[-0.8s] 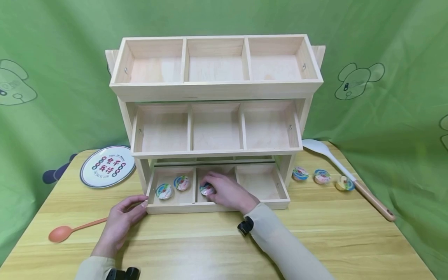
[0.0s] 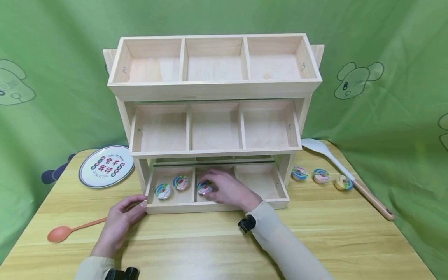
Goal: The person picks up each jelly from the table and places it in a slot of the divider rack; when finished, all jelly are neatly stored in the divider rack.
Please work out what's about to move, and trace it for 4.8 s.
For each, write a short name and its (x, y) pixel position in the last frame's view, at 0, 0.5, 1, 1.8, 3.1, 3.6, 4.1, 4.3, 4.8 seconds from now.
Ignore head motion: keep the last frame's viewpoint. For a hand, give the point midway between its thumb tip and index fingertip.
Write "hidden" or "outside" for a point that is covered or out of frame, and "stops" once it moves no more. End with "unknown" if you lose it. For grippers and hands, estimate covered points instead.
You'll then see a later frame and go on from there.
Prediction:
right hand: (213, 188) (229, 185) (241, 184) (255, 184) (279, 184) (297, 184) (319, 179) (325, 178) (341, 177)

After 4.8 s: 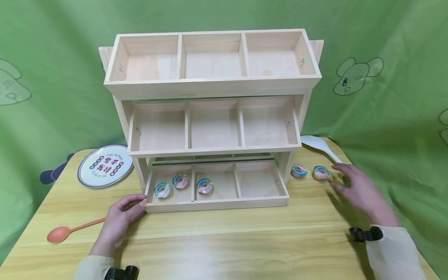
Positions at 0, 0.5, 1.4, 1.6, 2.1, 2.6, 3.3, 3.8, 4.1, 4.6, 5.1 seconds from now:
yellow jelly cup with rainbow lid: (341, 179) (342, 179) (345, 181) (346, 182) (343, 184) (333, 184) (305, 185) (287, 185) (279, 185) (268, 184) (257, 181)
right hand: (341, 174) (345, 175) (348, 178) (347, 179) (343, 181) (334, 181) (308, 183) (292, 184) (285, 184) (273, 183) (262, 181)

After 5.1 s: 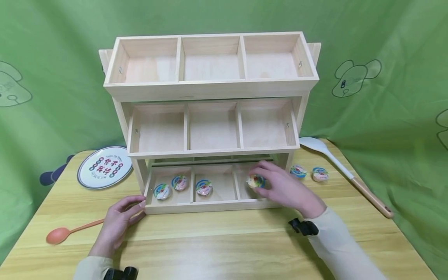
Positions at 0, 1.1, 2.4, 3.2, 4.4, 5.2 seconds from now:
yellow jelly cup with rainbow lid: (255, 182) (225, 181) stops
right hand: (261, 182) (231, 181) (232, 182) (262, 181) (309, 177) (324, 172)

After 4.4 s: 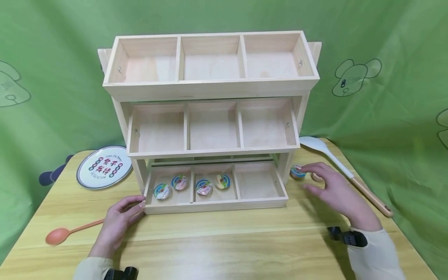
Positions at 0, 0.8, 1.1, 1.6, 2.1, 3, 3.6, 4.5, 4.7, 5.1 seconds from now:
pink jelly cup with rainbow lid: (318, 176) (320, 175) (320, 175) (321, 175) (323, 176) (320, 181) (308, 184) (269, 184) (263, 184) (254, 182)
right hand: (310, 176) (324, 171) (324, 171) (324, 171) (326, 173) (323, 178) (310, 180) (275, 183) (269, 183) (260, 182)

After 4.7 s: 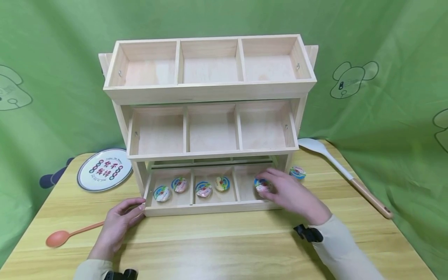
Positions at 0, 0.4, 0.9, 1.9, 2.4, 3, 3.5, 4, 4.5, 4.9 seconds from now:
pink jelly cup with rainbow lid: (262, 185) (253, 184) (245, 180) stops
right hand: (268, 185) (259, 184) (250, 178) (248, 177) (254, 177) (267, 183) (281, 186) (296, 182) (305, 175) (302, 172)

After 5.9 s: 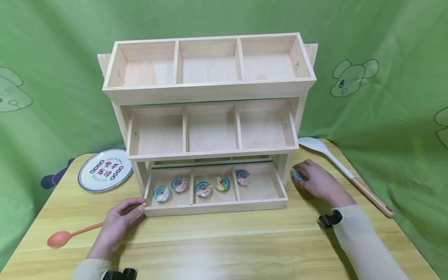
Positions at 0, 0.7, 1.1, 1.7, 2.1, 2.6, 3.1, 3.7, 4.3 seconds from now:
orange jelly cup with rainbow lid: (299, 175) (305, 179) (307, 182) (293, 187) (281, 186) (270, 185) (263, 182) (260, 181) (260, 182)
right hand: (305, 173) (308, 175) (309, 179) (297, 185) (285, 185) (275, 185) (269, 182) (265, 178) (265, 180)

